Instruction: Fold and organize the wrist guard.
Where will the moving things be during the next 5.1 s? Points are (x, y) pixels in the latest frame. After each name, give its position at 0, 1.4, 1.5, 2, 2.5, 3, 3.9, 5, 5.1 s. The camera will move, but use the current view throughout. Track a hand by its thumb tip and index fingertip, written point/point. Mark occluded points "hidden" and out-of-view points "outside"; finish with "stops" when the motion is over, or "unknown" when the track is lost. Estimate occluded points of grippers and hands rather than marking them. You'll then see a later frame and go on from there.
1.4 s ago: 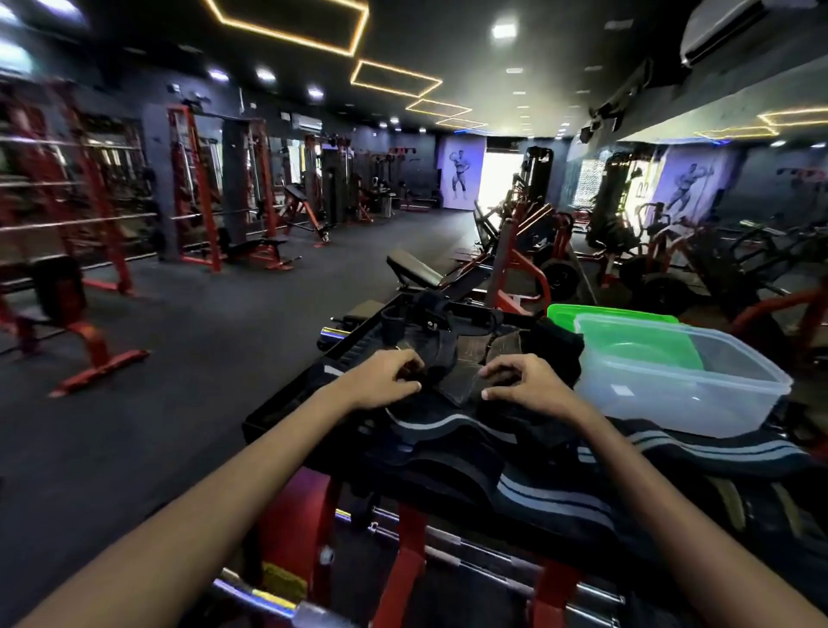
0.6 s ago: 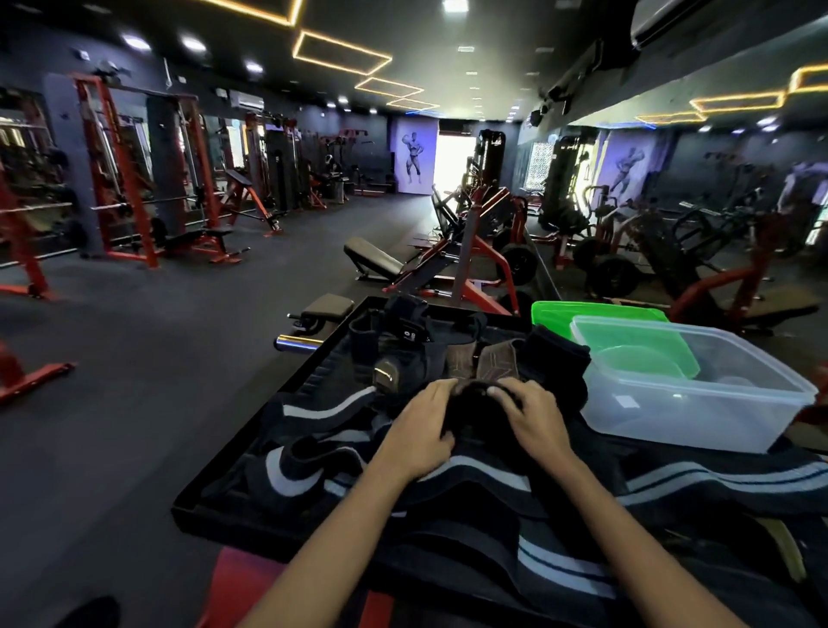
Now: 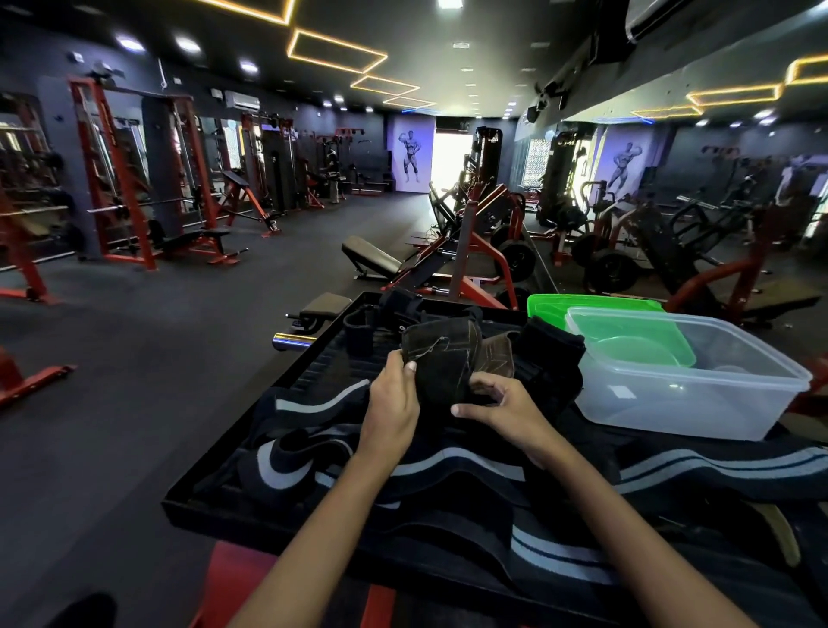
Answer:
olive and black wrist guard: (442, 360) (472, 450) (474, 447) (481, 457) (479, 441) (461, 413) (452, 416) (554, 340) (567, 342)
black wrap with two gray stripes: (559, 557) (559, 557) (559, 557) (559, 557) (559, 557) (559, 557) (563, 559) (562, 482) (567, 473)
black wrap with one gray stripe: (455, 460) (455, 460) (455, 460) (455, 460) (455, 460) (455, 460) (482, 476) (481, 442) (482, 433)
black wrap with one gray stripe: (300, 434) (300, 434) (300, 434) (300, 434) (300, 434) (300, 434) (300, 434) (318, 407) (322, 399)
left hand: (411, 359)/(416, 372) (472, 466)/(458, 442) (471, 467)/(461, 447) (449, 423)/(458, 418) (435, 406)/(429, 367) (434, 417)/(449, 378) (472, 543)/(494, 484) (466, 487)/(490, 453) (465, 470)/(488, 439)
right hand: (449, 416)/(448, 394) (548, 366)/(536, 385) (565, 364)/(550, 383) (555, 398)/(570, 428) (489, 440)/(503, 415) (472, 428)/(477, 414) (458, 420)/(495, 394) (567, 327)/(576, 327) (578, 336)/(586, 334)

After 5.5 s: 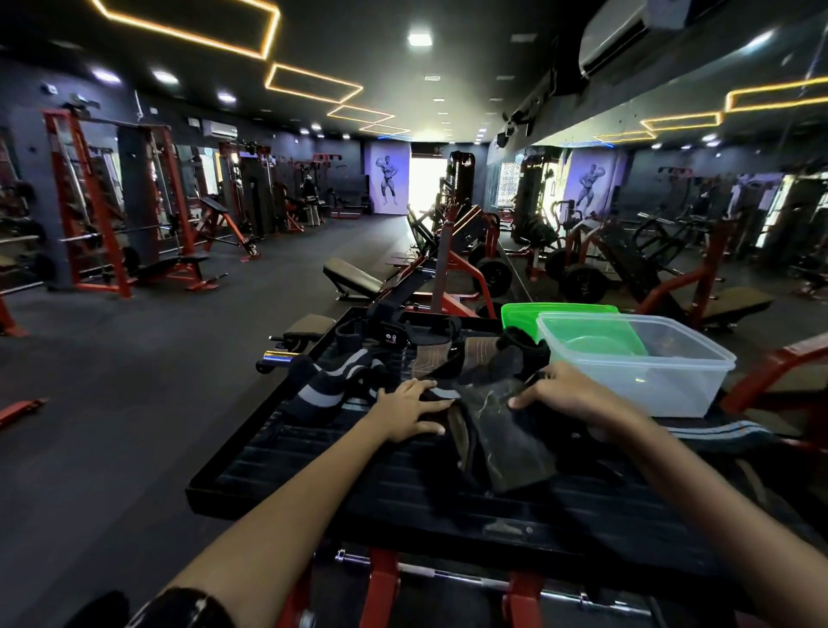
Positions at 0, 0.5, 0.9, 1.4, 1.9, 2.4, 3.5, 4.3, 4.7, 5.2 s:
olive and black wrist guard: (498, 431) (448, 477) (444, 472) (439, 478) (450, 477) (458, 480) (451, 477) (445, 476) (450, 477) (454, 478)
black wrap with two gray stripes: (528, 436) (514, 421) stops
black wrap with one gray stripe: (440, 392) (418, 392) stops
left hand: (435, 426)/(442, 405) (440, 469)/(431, 429) (433, 459)/(416, 424) (416, 458)/(411, 443) (412, 436)/(414, 437) (432, 478)/(422, 447) (425, 469)/(417, 423) (423, 444)/(423, 428) (413, 441)/(420, 422) (421, 428)/(430, 430)
right hand: (507, 409)/(509, 405) (456, 462)/(478, 470) (596, 503)/(587, 467) (429, 465)/(449, 457) (443, 459)/(470, 449) (521, 503)/(527, 485) (486, 373)/(461, 355) (446, 408)/(448, 428) (452, 413)/(468, 425) (444, 421)/(465, 425)

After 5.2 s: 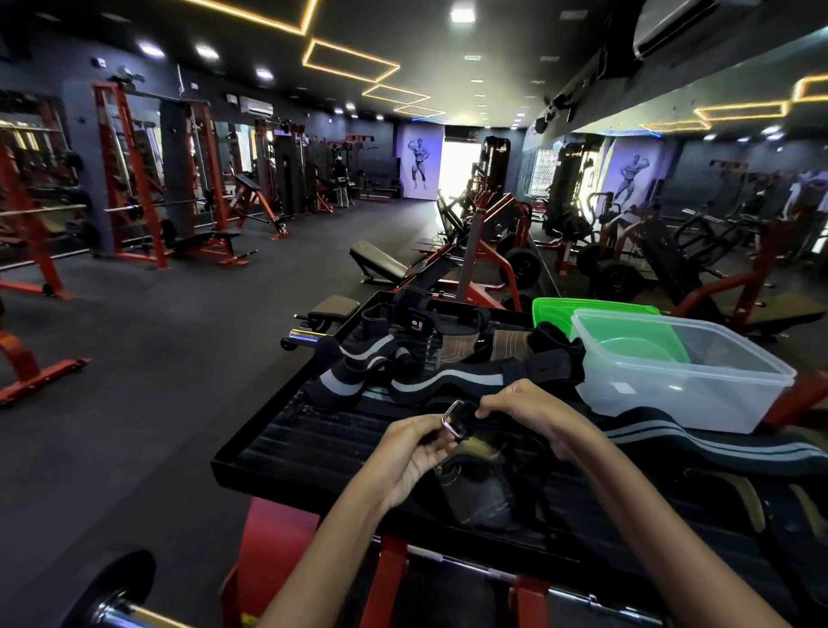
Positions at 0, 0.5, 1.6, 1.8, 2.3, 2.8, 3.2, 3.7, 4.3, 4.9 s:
olive and black wrist guard: (479, 475) (476, 477) (481, 469) (480, 465) (481, 474) (490, 464) (488, 468) (487, 469) (485, 459) (482, 445)
left hand: (447, 420)/(456, 424) (443, 415)/(449, 417) (446, 448)/(476, 416) (443, 451)/(474, 429) (439, 448)/(461, 434) (511, 504)/(481, 422) (509, 507)/(480, 431) (509, 504)/(482, 441) (497, 486)/(478, 424) (493, 459)/(456, 445)
right hand: (472, 416)/(495, 422) (446, 376)/(448, 394) (448, 351)/(450, 354) (452, 331)/(456, 343) (518, 474)/(526, 480) (508, 464)/(527, 464) (512, 429)/(533, 432) (453, 405)/(461, 403) (460, 371)/(477, 376) (498, 436)/(510, 438)

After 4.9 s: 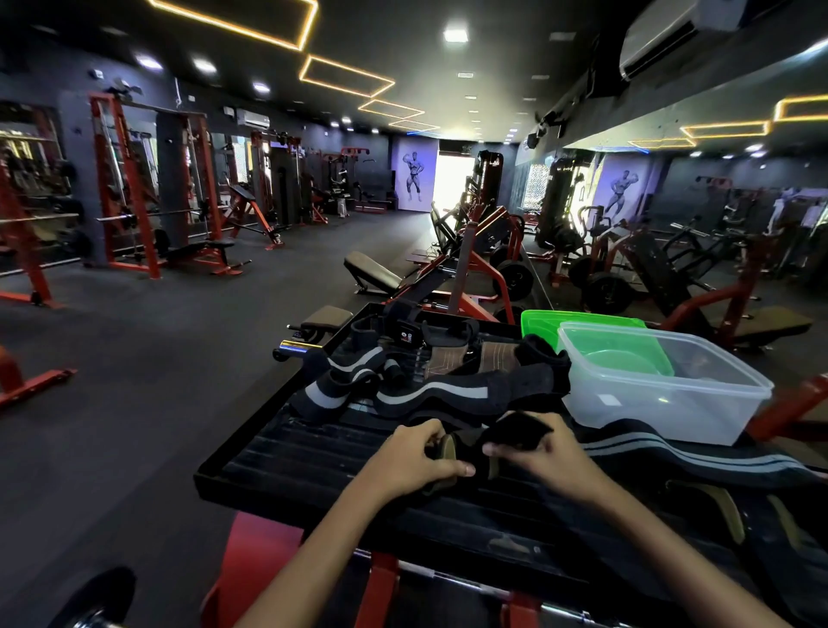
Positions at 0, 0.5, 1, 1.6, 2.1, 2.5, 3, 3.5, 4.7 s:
olive and black wrist guard: (466, 457) (470, 451) (460, 480) (468, 462) (489, 438) (477, 447) (479, 460) (472, 461) (470, 488)
left hand: (477, 471)/(441, 457) (460, 438)/(454, 437) (451, 441)/(445, 460) (454, 429)/(460, 440) (483, 458)/(478, 458) (486, 473)/(475, 452) (460, 422)/(487, 446) (472, 452)/(471, 433) (492, 493)/(474, 438)
right hand: (482, 448)/(493, 450) (490, 411)/(502, 417) (479, 463)/(451, 444) (481, 513)/(476, 437) (504, 449)/(491, 453) (487, 490)/(482, 459) (533, 457)/(486, 425) (483, 470)/(471, 451) (449, 433)/(452, 447)

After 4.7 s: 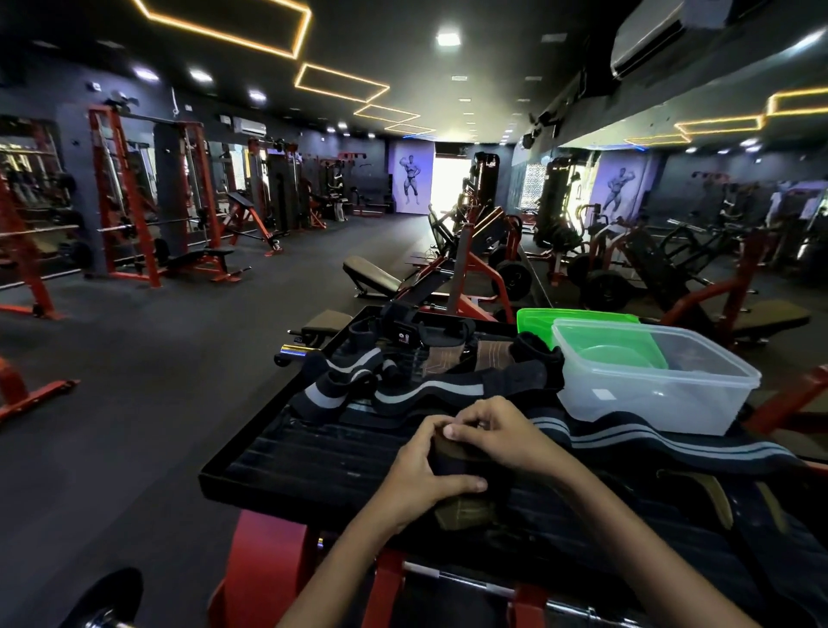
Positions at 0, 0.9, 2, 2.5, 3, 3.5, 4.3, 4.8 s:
olive and black wrist guard: (466, 482) (329, 444) (269, 445) stops
olive and black wrist guard: (743, 502) (743, 502) (743, 502) (743, 502) outside (728, 464) (507, 414) (483, 419)
black wrap with two gray stripes: (675, 443) (675, 443) (675, 443) (675, 443) (675, 443) (655, 386) (536, 409) (549, 438)
left hand: (486, 486)/(468, 434) (293, 417)/(295, 397) (405, 419)/(403, 390) (575, 467)/(594, 454) (641, 491)/(634, 433) (586, 415)/(595, 398) (452, 392)/(466, 407) unknown
right hand: (444, 429)/(446, 442) (334, 433)/(343, 441) (411, 433)/(411, 417) (678, 467)/(689, 457) (729, 485)/(764, 464) (689, 432)/(701, 420) (533, 453)/(533, 419) unknown

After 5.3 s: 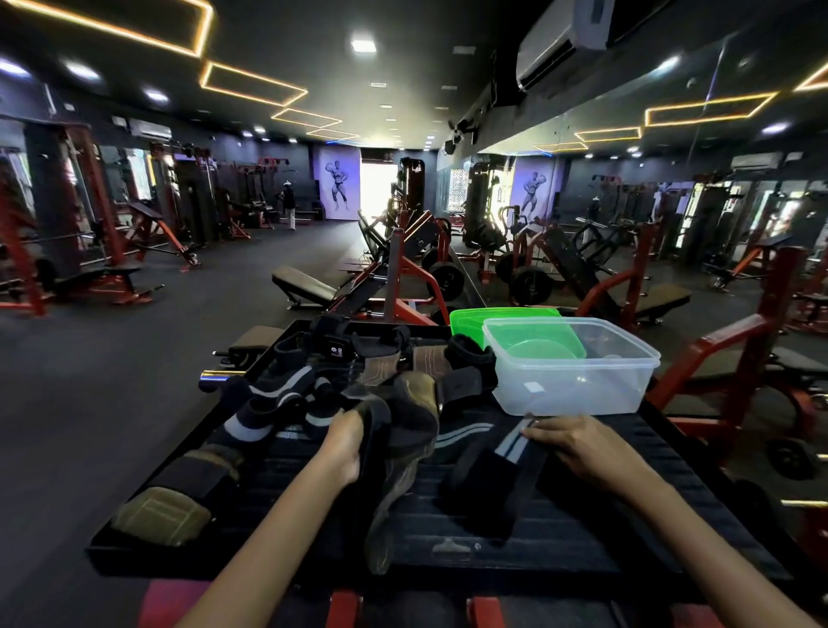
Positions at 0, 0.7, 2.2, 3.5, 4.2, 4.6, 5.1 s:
olive and black wrist guard: (399, 440) (400, 474) (427, 519) (466, 482) (424, 502) stops
black wrap with two gray stripes: (502, 466) (571, 445) (601, 452) stops
left hand: (380, 411)/(383, 407) (367, 415)/(372, 403) (322, 408)/(368, 434) (418, 456)/(418, 431) (417, 457)/(384, 441) (387, 447)/(387, 471) (354, 386)/(348, 364)
right hand: (562, 454)/(528, 433) (589, 481)/(555, 450) (474, 549)/(432, 496) (483, 461)/(511, 490) (450, 478)/(468, 451) (454, 503)/(469, 469) (454, 505)/(471, 474)

